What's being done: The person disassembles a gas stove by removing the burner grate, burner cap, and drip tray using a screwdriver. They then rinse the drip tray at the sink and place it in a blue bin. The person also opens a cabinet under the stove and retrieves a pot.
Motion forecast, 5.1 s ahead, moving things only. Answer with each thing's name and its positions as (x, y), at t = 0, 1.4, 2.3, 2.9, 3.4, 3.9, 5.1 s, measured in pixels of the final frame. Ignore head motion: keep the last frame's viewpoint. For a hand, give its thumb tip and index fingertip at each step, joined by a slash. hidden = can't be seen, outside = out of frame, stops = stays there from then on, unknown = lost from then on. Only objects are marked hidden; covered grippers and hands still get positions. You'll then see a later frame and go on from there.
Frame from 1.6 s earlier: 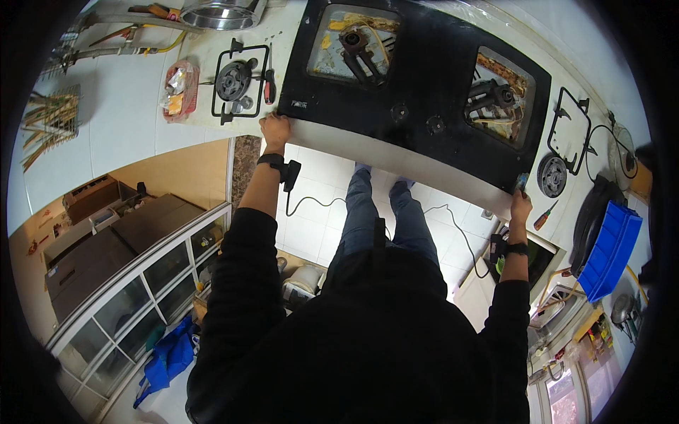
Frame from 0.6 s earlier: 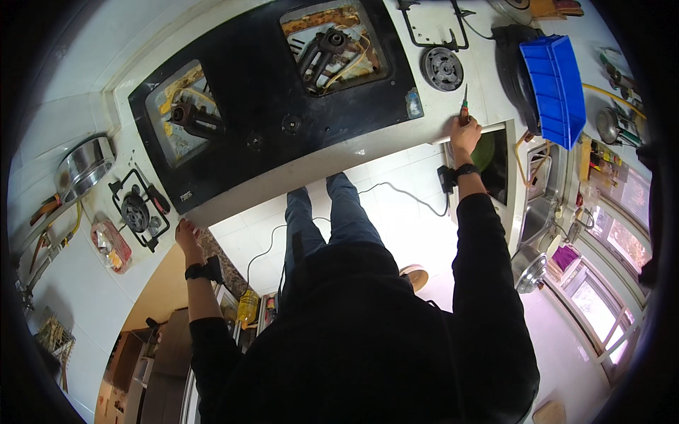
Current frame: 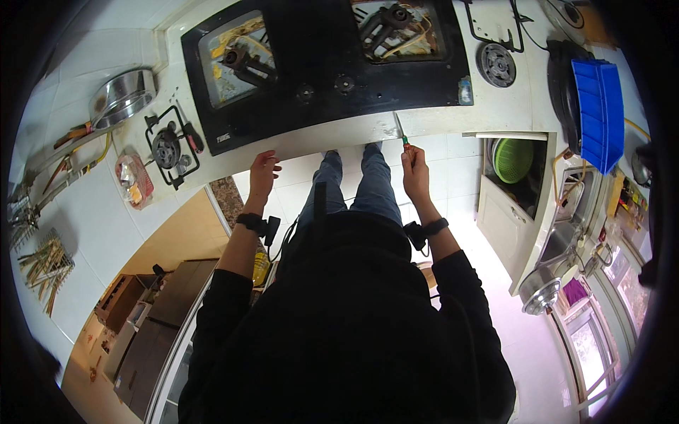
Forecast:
orange screwdriver with green collar: (405, 141) (470, 137) (430, 140) (352, 153) (360, 148) (359, 181) (322, 147)
orange-handled screwdriver: hidden hidden hidden hidden (583, 174) (564, 154) (385, 149)
black and red screwdriver: (192, 136) (202, 151) (201, 148) stops
left hand: (272, 158)/(273, 152) (212, 161)/(207, 165) (222, 175)/(217, 171) (288, 166)/(294, 159) (361, 144)/(363, 149) (353, 185)/(353, 192) (321, 147)/(330, 154)
right hand: (405, 155)/(410, 150) (462, 141)/(466, 145) (440, 147)/(433, 139) (355, 165)/(356, 156) (440, 155)/(446, 145) (555, 145)/(557, 151) (389, 157)/(395, 149)

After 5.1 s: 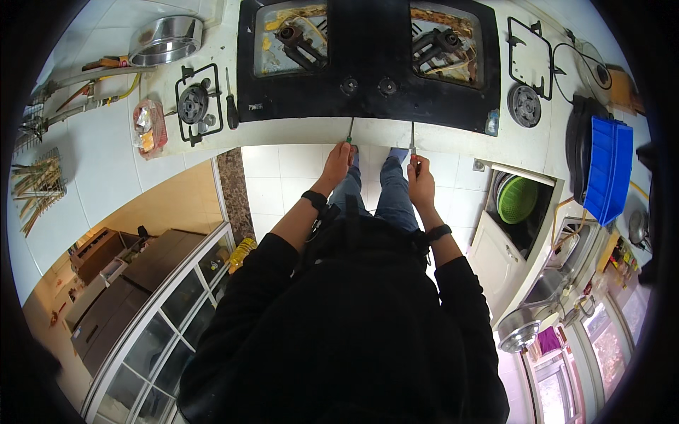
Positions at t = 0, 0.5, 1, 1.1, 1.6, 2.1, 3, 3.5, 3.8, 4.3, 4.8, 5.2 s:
orange screwdriver with green collar: (349, 141) (353, 141) (348, 140) (348, 140) (315, 147) (263, 147) (235, 110) stops
orange-handled screwdriver: (413, 155) (410, 150) (422, 154) (420, 154) (507, 163) (511, 146) (503, 157) stops
white cabinet door: hidden hidden hidden hidden hidden hidden hidden hidden hidden (311, 159) (268, 170) (269, 162)
white cabinet door: hidden hidden hidden hidden hidden hidden hidden hidden hidden (407, 156) (426, 178) (448, 180)
left hand: (347, 142)/(353, 151) (351, 142)/(359, 152) (344, 142)/(351, 154) (343, 145)/(348, 155) (315, 153)/(317, 159) (267, 143)/(274, 148) (242, 122)/(229, 116) (294, 187)/(292, 178) (341, 156)/(337, 145) (337, 188)/(332, 179) (264, 221)/(260, 222) (284, 216)/(281, 207)
right hand: (408, 167)/(415, 161) (403, 162)/(408, 157) (412, 161)/(416, 159) (408, 163)/(413, 160) (494, 164)/(498, 168) (494, 147)/(501, 144) (434, 184)/(434, 180) (397, 167)/(400, 160) (379, 156)/(384, 143) (365, 179)/(376, 169) (390, 216)/(400, 209) (434, 230)/(435, 228)

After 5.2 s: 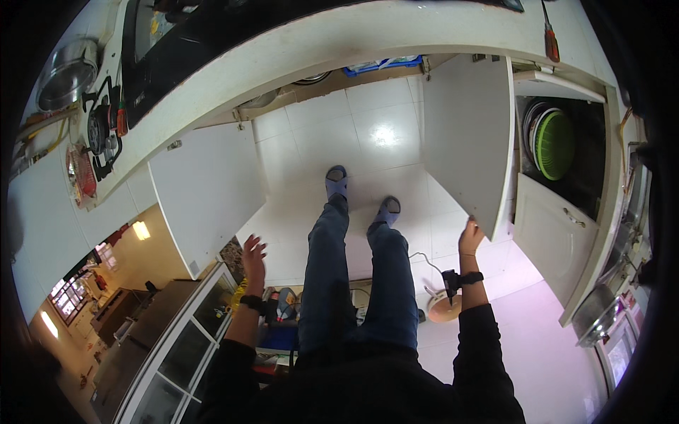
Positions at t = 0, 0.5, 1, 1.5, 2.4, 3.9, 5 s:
left hand: (258, 245)/(253, 235) (314, 167)/(317, 156) (327, 126)/(331, 112) (284, 125)/(286, 111) (240, 82)/(233, 69) (228, 67)/(233, 61) (246, 53)/(246, 45)
right hand: (471, 215)/(470, 211) (395, 147)/(388, 142) (367, 83)/(361, 81) (339, 81)/(337, 71) (331, 78)/(332, 72) (459, 35)/(465, 30) (446, 24)/(454, 15)

